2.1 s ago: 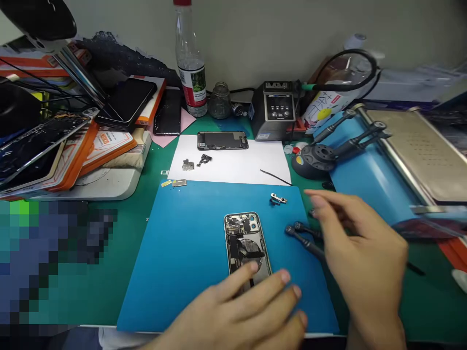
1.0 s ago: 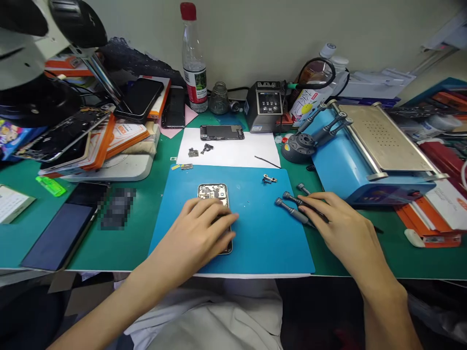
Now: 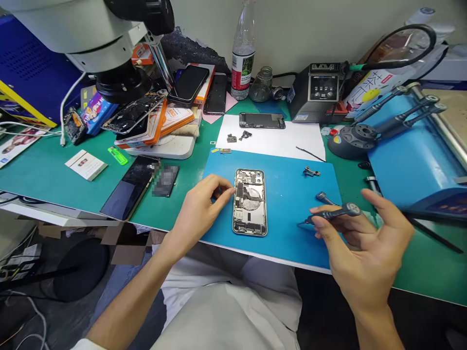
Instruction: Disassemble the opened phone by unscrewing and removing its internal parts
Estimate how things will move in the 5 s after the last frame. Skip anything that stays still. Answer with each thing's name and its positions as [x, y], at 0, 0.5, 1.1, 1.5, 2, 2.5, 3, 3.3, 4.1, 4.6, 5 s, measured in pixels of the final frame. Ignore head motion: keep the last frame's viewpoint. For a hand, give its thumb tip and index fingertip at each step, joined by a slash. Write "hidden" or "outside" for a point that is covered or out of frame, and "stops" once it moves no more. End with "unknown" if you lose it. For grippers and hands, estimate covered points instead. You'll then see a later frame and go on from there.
gray precision screwdriver: [332, 214] [324, 213] [375, 212] [375, 212] [375, 212] [375, 212] [375, 212] [380, 201] [274, 217] [265, 216] [250, 228]
gray precision screwdriver: [326, 200] [326, 200] [326, 200] [365, 202] [352, 205] [370, 212] stops
left hand: [232, 189]/[232, 196] [231, 189]/[235, 197] [225, 186]/[225, 199] [224, 185]/[225, 198] [267, 193]/[267, 196] [279, 182]/[277, 190] [280, 181]/[280, 185] [274, 178]/[277, 186] [249, 210]/[252, 213] stops
right hand: [311, 217]/[361, 190] [308, 217]/[342, 194] [339, 201]/[338, 195] [361, 204]/[363, 195] [339, 208]/[331, 196] [389, 197]/[382, 202] [350, 192]/[347, 184] [347, 195]/[352, 185] [266, 222]/[282, 197] [262, 224]/[274, 201] [256, 228]/[257, 215]

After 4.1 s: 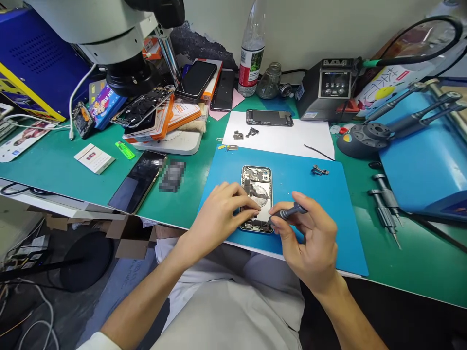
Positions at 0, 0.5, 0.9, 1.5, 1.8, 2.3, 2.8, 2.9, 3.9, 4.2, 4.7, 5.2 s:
gray precision screwdriver: [287, 212] [277, 212] [261, 223] [265, 224] [269, 222] [260, 221] [265, 220] [265, 220] [352, 196] [371, 211] stops
gray precision screwdriver: [388, 197] [388, 197] [388, 197] [388, 197] [388, 197] [388, 197] [388, 197] [388, 197] [388, 197] [388, 188] [416, 165] [358, 203]
left hand: [256, 208]/[258, 210] [256, 208]/[257, 210] [256, 207]/[256, 211] [255, 218]/[260, 218] [258, 223]/[259, 226] [253, 215]/[259, 217] [252, 216]/[258, 218] [253, 217]/[258, 217] [253, 218]/[259, 221] [252, 219]/[259, 221] [259, 234]/[262, 215] [265, 229]/[266, 219]
right hand: [273, 220]/[292, 194] [268, 221]/[284, 198] [263, 225]/[267, 211] [274, 228]/[273, 211] [269, 224]/[272, 212] [279, 230]/[277, 209] [275, 229]/[282, 205] [280, 228]/[281, 202] [348, 205]/[347, 184] [391, 195]/[388, 189] [408, 159]/[414, 157] [327, 206]/[382, 183]

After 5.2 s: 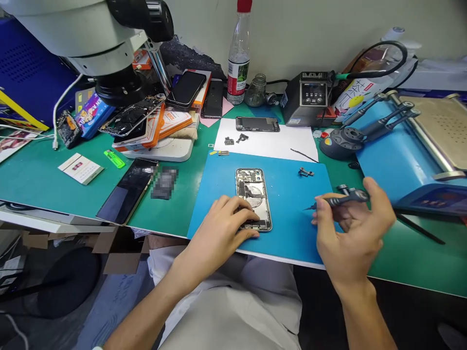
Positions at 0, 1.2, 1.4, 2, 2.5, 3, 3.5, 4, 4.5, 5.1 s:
gray precision screwdriver: [339, 200] [268, 223] [270, 220] [277, 217] [292, 208] [289, 209] [286, 214] [292, 210] [294, 217] [278, 228]
left hand: [258, 230]/[258, 221] [258, 228]/[256, 220] [257, 232]/[258, 218] [259, 221]/[261, 218] [258, 221]/[262, 219] [258, 220]/[261, 220] [258, 219]/[261, 220] [266, 216]/[268, 216] [254, 205]/[255, 213] [257, 204]/[245, 224]
right hand: [312, 205]/[356, 181] [268, 228]/[279, 210] [275, 230]/[277, 206] [268, 225]/[287, 198] [282, 212]/[301, 187] [279, 214]/[300, 188] [276, 220]/[292, 197] [276, 214]/[304, 190] [281, 216]/[300, 194] [268, 224]/[274, 217]

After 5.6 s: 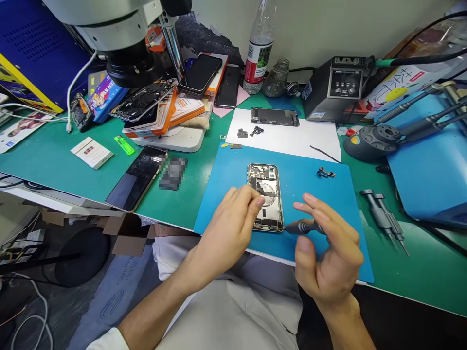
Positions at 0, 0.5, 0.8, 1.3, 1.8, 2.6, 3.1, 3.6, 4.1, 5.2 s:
gray precision screwdriver: [379, 215] [379, 215] [379, 215] [379, 215] [382, 210] [332, 187] [352, 187] [314, 192] stops
gray precision screwdriver: [303, 227] [308, 223] [313, 218] [332, 218] [354, 218] [354, 218] [354, 218] hidden hidden hidden
left hand: [262, 197]/[261, 213] [277, 221]/[276, 224] [280, 224]/[279, 226] [279, 229]/[277, 230] [279, 233]/[282, 237] [228, 173]/[232, 179] [220, 172]/[230, 171] [224, 173]/[229, 173] [218, 168]/[221, 166] [220, 187]/[224, 189]
right hand: [297, 233]/[312, 213] [298, 228]/[323, 205] [305, 218]/[333, 195] [329, 210]/[324, 190] [390, 204]/[388, 211] [340, 180]/[337, 166] [344, 180]/[372, 159] [318, 181]/[329, 165] [319, 185]/[329, 166] [313, 184]/[325, 166]

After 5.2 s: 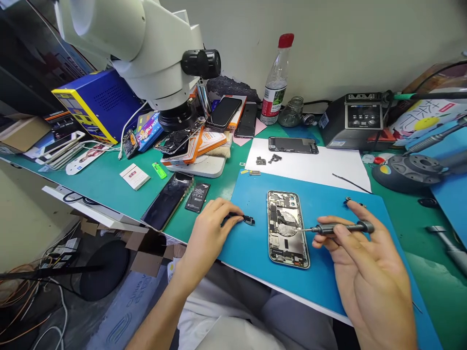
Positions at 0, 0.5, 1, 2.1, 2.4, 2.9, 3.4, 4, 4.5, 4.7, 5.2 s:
gray precision screwdriver: [336, 228] [333, 228] [335, 231] [337, 236] [338, 238] [340, 236] [335, 237] [318, 245] [306, 243] [327, 244] [325, 253]
left hand: [239, 214]/[243, 217] [237, 224]/[248, 225] [247, 214]/[251, 217] [238, 200]/[240, 203] [283, 235]/[287, 225] [297, 239]/[310, 233] [297, 239]/[310, 235] [286, 267]/[293, 260] [284, 263]/[289, 258] [290, 263]/[289, 257] [287, 258]/[287, 258]
right hand: [336, 220]/[347, 200] [332, 219]/[346, 200] [337, 223]/[347, 202] [339, 226]/[347, 206] [349, 233]/[352, 207] [350, 236]/[353, 208] [344, 234]/[347, 207] [303, 248]/[324, 226] [295, 251]/[314, 227] [314, 247]/[339, 219] [313, 256]/[331, 228]

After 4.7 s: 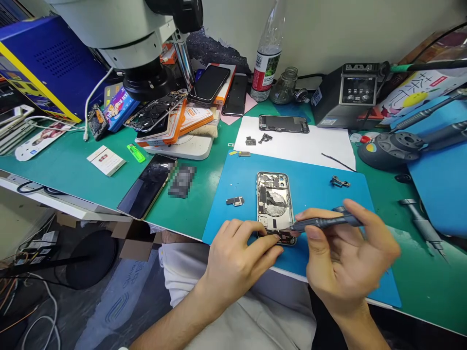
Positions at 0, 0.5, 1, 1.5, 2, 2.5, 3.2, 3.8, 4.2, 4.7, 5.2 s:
gray precision screwdriver: [321, 223] [318, 231] [318, 231] [308, 225] [296, 222] [320, 230] [316, 231] [300, 224] [292, 224] [288, 229] [285, 229]
left hand: [279, 241]/[278, 236] [276, 237]/[276, 237] [279, 239]/[276, 236] [281, 244]/[279, 236] [280, 243]/[277, 237] [283, 241]/[276, 236] [279, 238]/[275, 237] [281, 241]/[276, 238] [280, 239]/[274, 239] [280, 240]/[275, 239] [232, 215]/[232, 205]
right hand: [304, 225]/[335, 196] [303, 234]/[326, 205] [302, 232]/[326, 201] [293, 227]/[313, 200] [283, 228]/[300, 202] [302, 226]/[341, 200] [298, 231]/[325, 201] [286, 226]/[303, 198] [276, 227]/[295, 206] [292, 229]/[302, 215] [292, 228]/[298, 216]

